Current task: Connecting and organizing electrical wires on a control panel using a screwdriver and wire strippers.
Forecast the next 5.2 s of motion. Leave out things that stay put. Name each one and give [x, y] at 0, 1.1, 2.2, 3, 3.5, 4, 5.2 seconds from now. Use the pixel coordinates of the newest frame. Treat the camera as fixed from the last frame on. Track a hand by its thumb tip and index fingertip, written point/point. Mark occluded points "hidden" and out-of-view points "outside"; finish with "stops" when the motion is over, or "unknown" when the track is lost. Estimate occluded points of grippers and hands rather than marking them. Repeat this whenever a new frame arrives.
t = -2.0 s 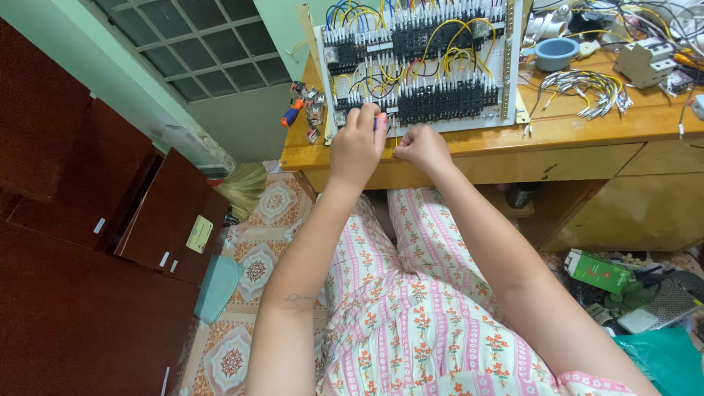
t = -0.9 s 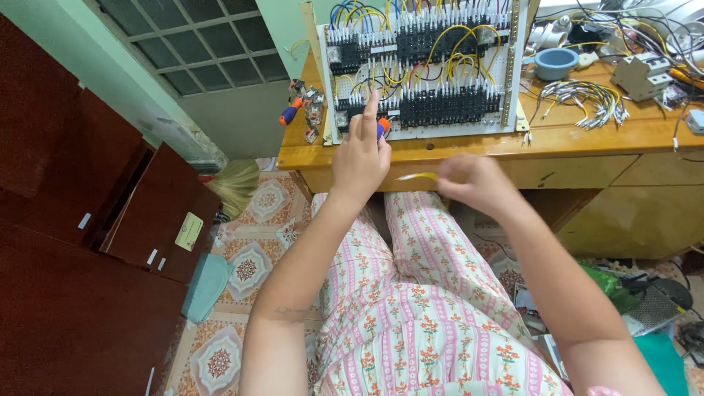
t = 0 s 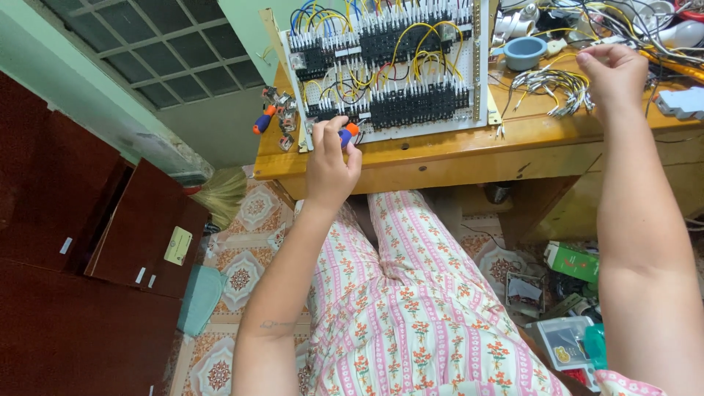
blue and orange screwdriver: [349, 133] [345, 134] [310, 153] [320, 138] stops
short yellow wire: [583, 52] [562, 76] hidden hidden hidden hidden hidden
short black wire: [362, 134] [362, 134] [336, 143] [340, 140] [340, 144] [340, 150] [344, 139]
left hand: [348, 146]/[343, 118] [347, 146]/[341, 120] [311, 160]/[310, 157] [325, 137]/[314, 132] [319, 143]/[293, 109] [320, 144]/[307, 119] [325, 134]/[311, 116]
right hand: [582, 55]/[584, 52] [569, 78]/[574, 77] [337, 145]/[342, 140] [343, 142]/[347, 144] [343, 143]/[346, 147] [343, 150]/[346, 150] [341, 143]/[346, 140]

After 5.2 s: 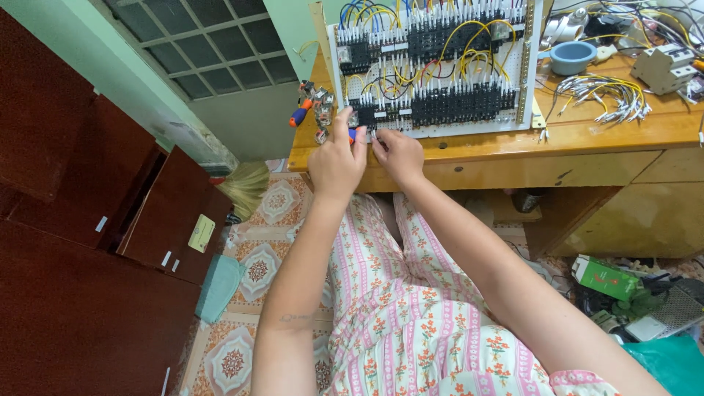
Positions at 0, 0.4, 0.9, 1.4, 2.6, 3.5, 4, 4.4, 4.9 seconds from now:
blue and orange screwdriver: [355, 134] [358, 135] [353, 137] [361, 139] [385, 126] stops
short black wire: [375, 137] [374, 142] [398, 157] [398, 157] [398, 157] hidden hidden hidden hidden
left hand: [362, 131]/[349, 112] [363, 136]/[351, 116] [358, 136]/[350, 114] [364, 141]/[357, 124] [385, 131]/[387, 123] [389, 129]/[382, 114] [389, 131]/[382, 124] stops
right hand: [373, 142]/[378, 138] [372, 146]/[380, 148] [389, 149]/[400, 156] [396, 135]/[405, 131] [398, 137]/[402, 139] [395, 140]/[402, 147] stops

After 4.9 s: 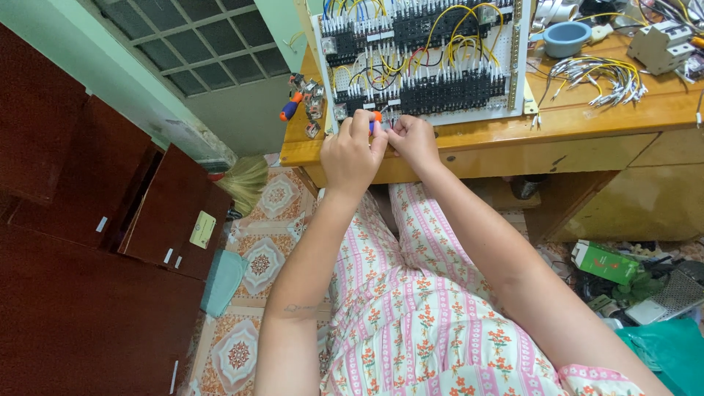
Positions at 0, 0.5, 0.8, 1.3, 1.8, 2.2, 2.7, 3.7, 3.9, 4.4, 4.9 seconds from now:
left hand: [377, 125]/[370, 118] [383, 125]/[379, 115] [381, 125]/[384, 108] [377, 130]/[379, 117] [370, 135]/[375, 119] [375, 132]/[379, 119] [387, 127]/[371, 114] [383, 128]/[372, 109] [381, 127]/[370, 109] [382, 121]/[364, 105] [373, 129]/[363, 110]

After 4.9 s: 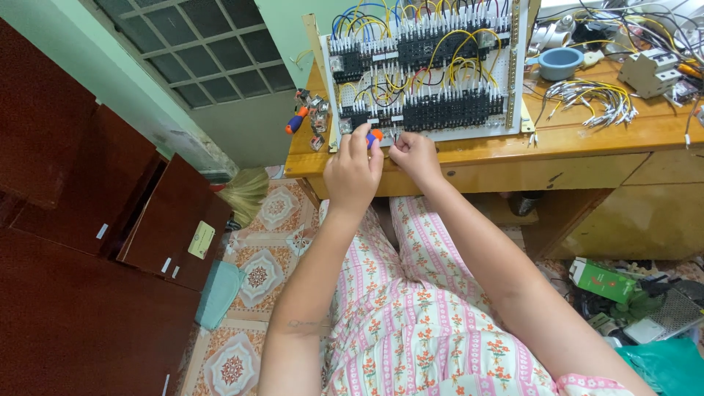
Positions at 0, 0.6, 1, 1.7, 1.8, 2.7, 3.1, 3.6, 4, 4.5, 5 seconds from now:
blue and orange screwdriver: [374, 136] [356, 254] [361, 247] [362, 246] [363, 246] [365, 146] [373, 142] [374, 144] [380, 133] [382, 131] [377, 136]
short red wire: [395, 139] [541, 146] [621, 94] [606, 68] [600, 65] hidden hidden hidden hidden hidden hidden
short black wire: hidden [391, 149] [391, 149] [391, 149] [391, 149] [388, 157] [391, 148] [391, 150] [392, 146] [396, 143] [395, 165]
left hand: [377, 142]/[368, 123] [336, 257]/[341, 249] [340, 250]/[344, 243] [341, 248]/[346, 242] [342, 248]/[347, 242] [364, 155]/[356, 142] [379, 150]/[367, 136] [379, 151]/[371, 138] [379, 139]/[383, 120] [388, 130]/[375, 102] [381, 138]/[374, 116]
right hand: [394, 149]/[400, 154] [548, 126]/[549, 128] [624, 95]/[632, 98] [623, 70]/[612, 67] [615, 64]/[606, 65] [391, 145]/[399, 143] [393, 146]/[398, 145] [393, 147]/[399, 146] [393, 149]/[400, 146] [397, 149]/[404, 153] [395, 154]/[401, 156]

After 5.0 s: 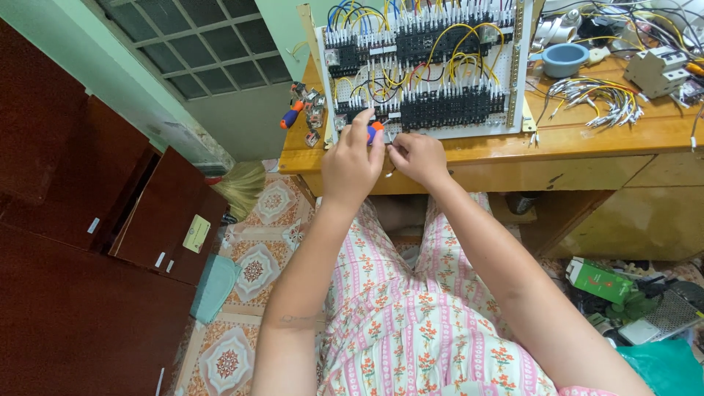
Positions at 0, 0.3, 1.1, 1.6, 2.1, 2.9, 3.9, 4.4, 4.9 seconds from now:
blue and orange screwdriver: [374, 130] [321, 166] [346, 227] stops
short black wire: [393, 161] [398, 157] [409, 151] [409, 150] [531, 95] [621, 66] hidden hidden hidden
left hand: [378, 132]/[371, 110] [311, 171]/[302, 164] [329, 225]/[336, 219] stops
right hand: [393, 149]/[398, 151] [393, 149]/[396, 151] [396, 147]/[392, 142] [400, 145]/[396, 140] [549, 98]/[523, 85] [626, 70]/[618, 61] [506, 77]/[508, 78] [496, 85]/[498, 84] [495, 88]/[493, 88]

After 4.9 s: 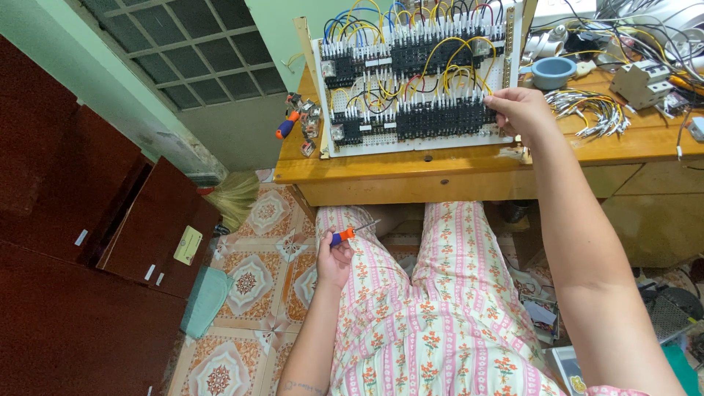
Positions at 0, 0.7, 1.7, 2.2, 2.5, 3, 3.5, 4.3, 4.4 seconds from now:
blue and orange screwdriver: [345, 234] [471, 126] hidden hidden hidden hidden [518, 117] stops
left hand: [327, 233]/[331, 229] [479, 141]/[470, 114] [513, 130]/[516, 106] [526, 118]/[540, 102] [532, 125]/[542, 92] [510, 121]/[526, 97] [522, 124]/[533, 87] [512, 119]/[514, 99] [514, 125]/[522, 98]
right hand: [489, 99]/[487, 99] [495, 94]/[492, 98] [494, 96]/[493, 98] [494, 94]/[491, 99] [492, 96]/[489, 104] [488, 92]/[489, 95] [491, 92]/[491, 97] [493, 86]/[493, 93] [497, 82]/[495, 89]

